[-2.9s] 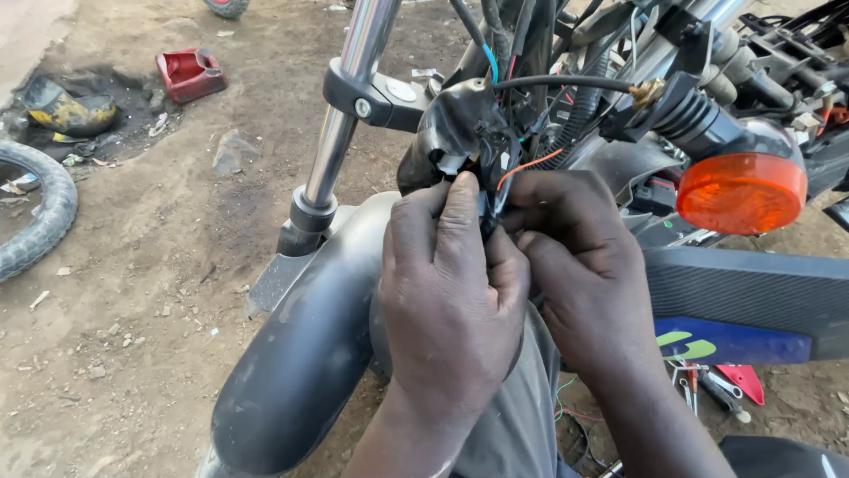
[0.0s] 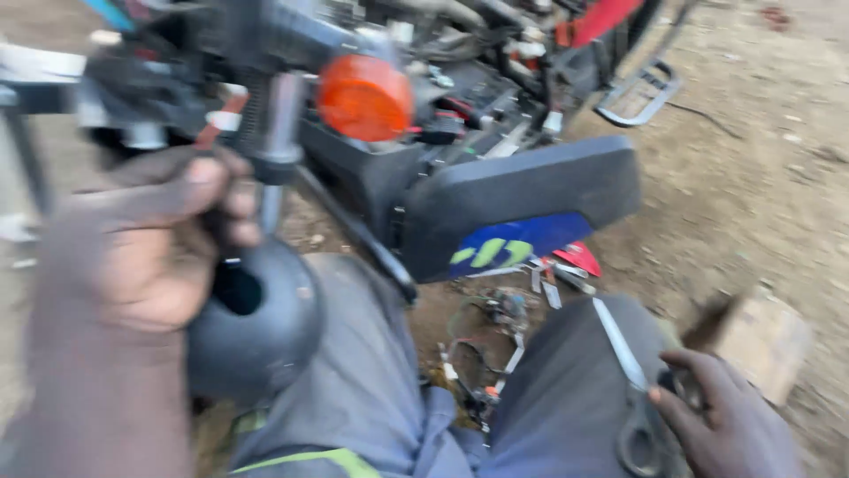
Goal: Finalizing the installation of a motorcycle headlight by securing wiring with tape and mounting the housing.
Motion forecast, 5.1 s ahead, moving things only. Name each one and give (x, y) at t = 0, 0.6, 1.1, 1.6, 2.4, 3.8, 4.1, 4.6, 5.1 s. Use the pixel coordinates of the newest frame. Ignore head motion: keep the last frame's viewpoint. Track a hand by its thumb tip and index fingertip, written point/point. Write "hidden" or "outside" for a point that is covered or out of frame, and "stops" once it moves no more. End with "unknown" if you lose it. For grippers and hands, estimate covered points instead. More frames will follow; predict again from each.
black round headlight housing: (249, 323) (249, 323) (249, 323) (280, 304) (94, 284) stops
wiring bundle in black sleeve: (139, 100) (139, 100) (139, 100) (139, 100) (131, 118) (114, 126) (90, 114) (95, 116) (82, 74)
left hand: (210, 177)/(231, 164) (56, 294)/(73, 268) (93, 286)/(114, 263) (88, 274)/(105, 254) (19, 98)/(103, 101) outside/(79, 102) outside/(48, 76) outside/(55, 44) outside

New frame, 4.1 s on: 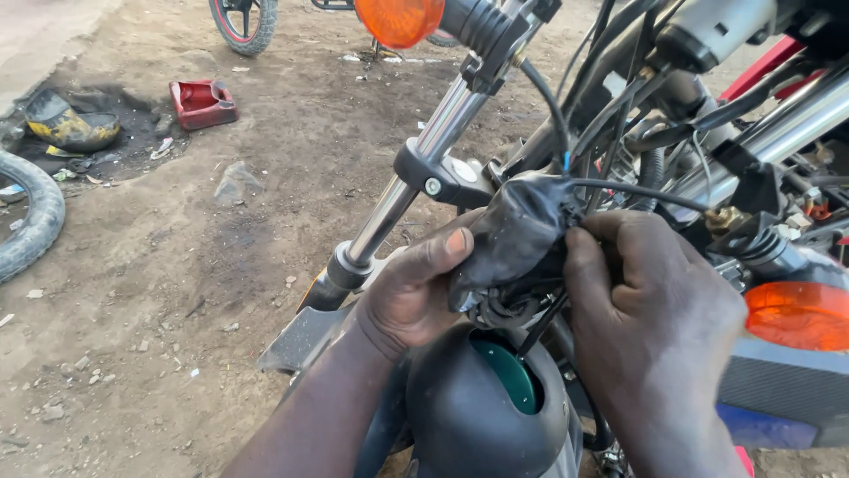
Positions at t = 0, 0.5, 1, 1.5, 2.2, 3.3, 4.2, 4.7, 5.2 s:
wiring bundle in black sleeve: (515, 242) (520, 246) (535, 218) (532, 230) (535, 230) (537, 241) (550, 246) stops
left hand: (467, 240)/(531, 222) (483, 260)/(527, 193) (523, 208)/(568, 174) (523, 245)/(554, 160) (531, 262)/(562, 189) (541, 249)/(561, 214) (562, 231)/(544, 198) (553, 208)/(562, 190) (554, 212)/(552, 196)
right hand: (579, 241)/(588, 241) (585, 249)/(588, 205) (602, 200)/(621, 131) (582, 219)/(596, 189) (581, 232)/(601, 184) (577, 284)/(567, 302) (515, 341)/(528, 323) (559, 306)/(567, 291) (516, 328)/(528, 316)

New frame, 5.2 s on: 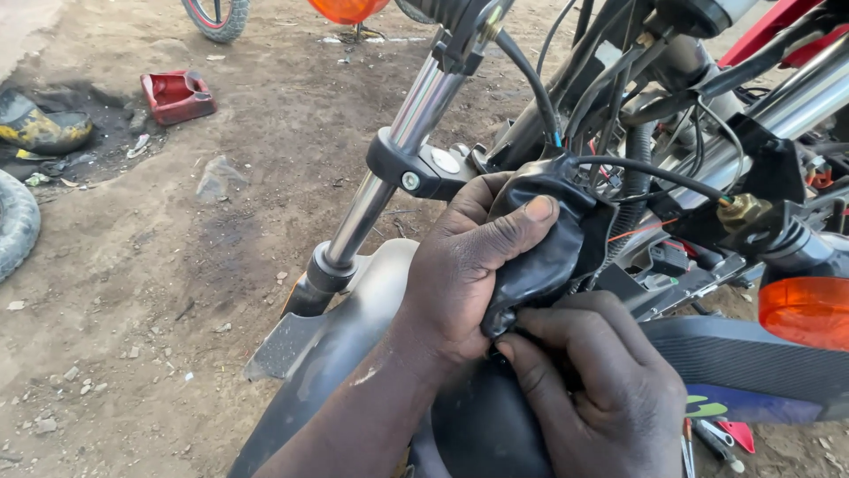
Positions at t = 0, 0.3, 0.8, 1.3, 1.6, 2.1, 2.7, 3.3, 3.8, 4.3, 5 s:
wiring bundle in black sleeve: (544, 246) (542, 248) (550, 249) (550, 252) (561, 257) (550, 253) (544, 238) (583, 216) (571, 238) (547, 241) (540, 236)
left hand: (544, 206)/(541, 186) (539, 204)/(544, 188) (544, 204)/(548, 182) (544, 202)/(550, 190) (560, 212)/(548, 186) (557, 228)/(558, 200) (572, 258)/(565, 208) (615, 247)/(614, 184) (618, 239)/(602, 162) (571, 234)/(593, 177) (558, 232)/(595, 159)
right hand: (506, 338)/(519, 324) (561, 320)/(567, 277) (542, 316)/(551, 275) (538, 316)/(529, 300) (556, 321)/(584, 364) (547, 335)/(557, 331) (514, 353)/(538, 321) (524, 358)/(554, 369) (520, 352)/(542, 368) (595, 232)/(604, 283) (601, 202)/(597, 223)

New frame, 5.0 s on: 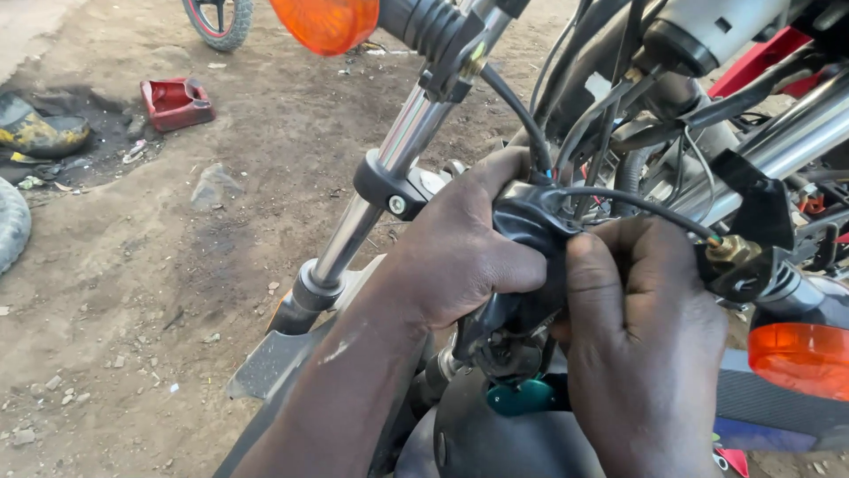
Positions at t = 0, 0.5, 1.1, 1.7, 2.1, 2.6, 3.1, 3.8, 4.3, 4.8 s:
wiring bundle in black sleeve: (520, 272) (514, 287) (518, 280) (529, 258) (525, 253) (538, 256) (529, 261) (518, 251) (521, 256) (525, 259)
left hand: (537, 272)/(575, 196) (574, 240)/(585, 204) (564, 226)/(562, 205) (555, 243)/(565, 217) (551, 266)/(553, 212) (559, 263)/(562, 205) (554, 293)/(533, 233) (547, 275)/(529, 231) (549, 271)/(514, 236) (559, 274)/(533, 231)
right hand: (583, 238)/(580, 258) (574, 250)/(576, 266) (578, 284)/(576, 256) (460, 340)/(517, 277) (477, 344)/(513, 286) (483, 350)/(520, 324) (487, 342)/(492, 338) (507, 385)/(521, 349) (469, 419)/(522, 339) (486, 412)/(544, 336)

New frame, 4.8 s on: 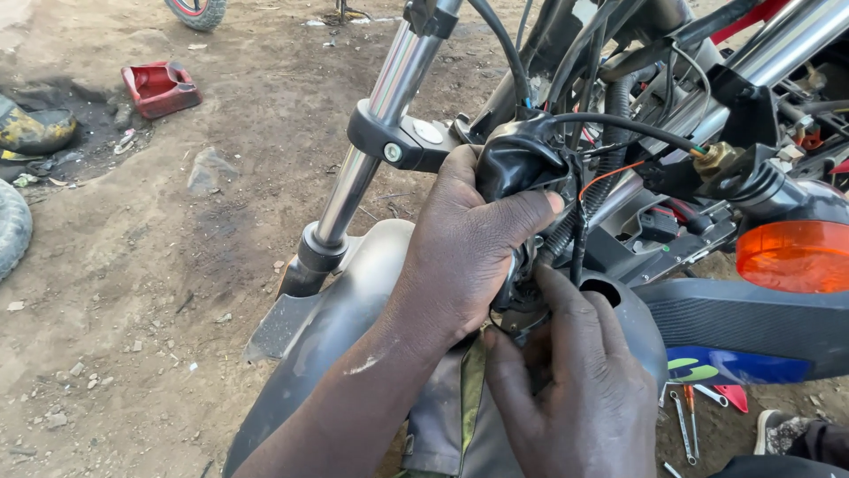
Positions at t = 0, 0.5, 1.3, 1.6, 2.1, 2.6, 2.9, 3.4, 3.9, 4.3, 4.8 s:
wiring bundle in black sleeve: (524, 189) (521, 196) (530, 198) (536, 201) (540, 199) stops
left hand: (557, 195)/(530, 160) (554, 190)/(528, 160) (565, 186)/(529, 171) (566, 190)/(528, 168) (568, 193)/(529, 178) (568, 194)/(527, 174) (570, 198)/(530, 173) (577, 200)/(533, 178) (573, 198)/(538, 179) (579, 192)/(545, 187) (593, 189)/(543, 191)
right hand: (494, 338)/(545, 263) (511, 343)/(549, 242) (527, 339)/(574, 291) (527, 340)/(577, 289) (525, 335)/(565, 287) (526, 327)/(547, 338) (535, 315)/(540, 349) (524, 345)/(525, 334) (534, 335)/(598, 299) (544, 326)/(596, 279) (563, 322)/(596, 299)

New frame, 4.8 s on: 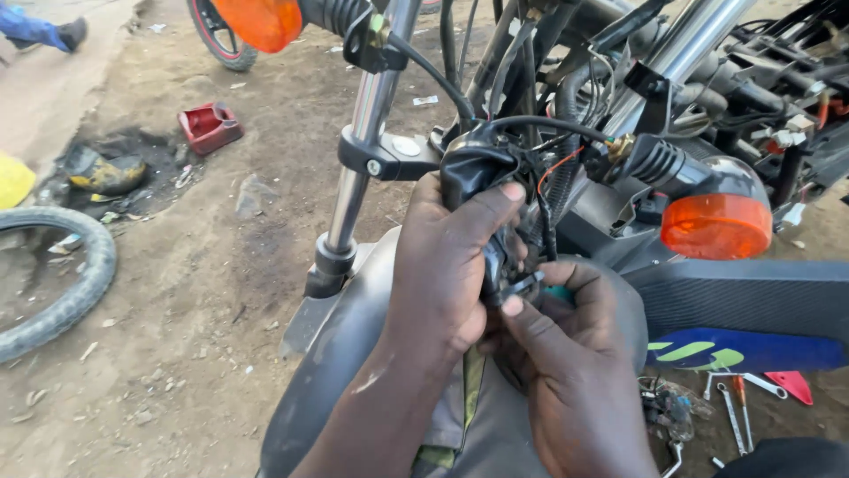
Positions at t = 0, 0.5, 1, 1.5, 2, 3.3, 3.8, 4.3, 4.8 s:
wiring bundle in black sleeve: (484, 199) (505, 201) (506, 214) (503, 202) (500, 196) (509, 201) (508, 206) (514, 221) (513, 241)
left hand: (511, 189)/(479, 193) (540, 188)/(493, 189) (540, 205)/(473, 180) (535, 193)/(483, 204) (526, 187)/(493, 192) (518, 193)/(493, 138) (505, 200)/(459, 171) (513, 259)/(535, 228) (517, 345)/(521, 234)
right hand: (514, 304)/(546, 283) (499, 315)/(524, 292) (509, 317)/(537, 267) (523, 280)/(530, 279) (514, 264)/(509, 241) (531, 259)/(527, 235) (538, 251)/(538, 224) (553, 250)/(550, 236) (554, 248)/(557, 237)

